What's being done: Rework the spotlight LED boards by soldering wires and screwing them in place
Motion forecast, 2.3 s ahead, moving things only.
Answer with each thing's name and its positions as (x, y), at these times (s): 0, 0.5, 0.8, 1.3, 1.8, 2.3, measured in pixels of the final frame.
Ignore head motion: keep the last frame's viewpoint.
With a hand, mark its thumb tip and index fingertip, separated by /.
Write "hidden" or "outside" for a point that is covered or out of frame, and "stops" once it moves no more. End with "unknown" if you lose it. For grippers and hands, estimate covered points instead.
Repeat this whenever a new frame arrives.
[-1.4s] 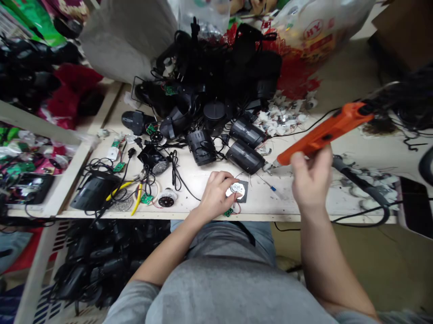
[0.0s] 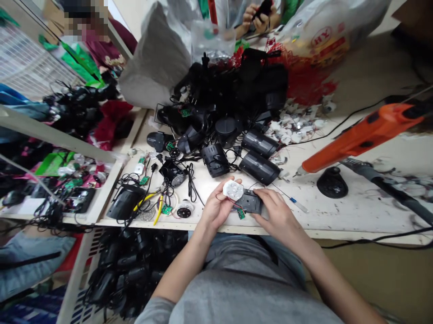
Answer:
round white LED module with green board and black cable: (233, 190) (235, 192) (235, 194) (287, 177) (240, 211) (86, 254)
dark rectangular plastic base plate: (249, 202) (251, 199) (246, 205) (242, 208) stops
left hand: (231, 190)/(233, 178) (233, 194)/(234, 183) (234, 196)/(235, 185) (213, 196)/(216, 192) (130, 149)/(145, 136) unknown
right hand: (254, 209)/(250, 191) (247, 201)/(244, 185) (235, 200)/(232, 185) (282, 187)/(297, 169) (244, 206)/(248, 191) (174, 240)/(175, 223)

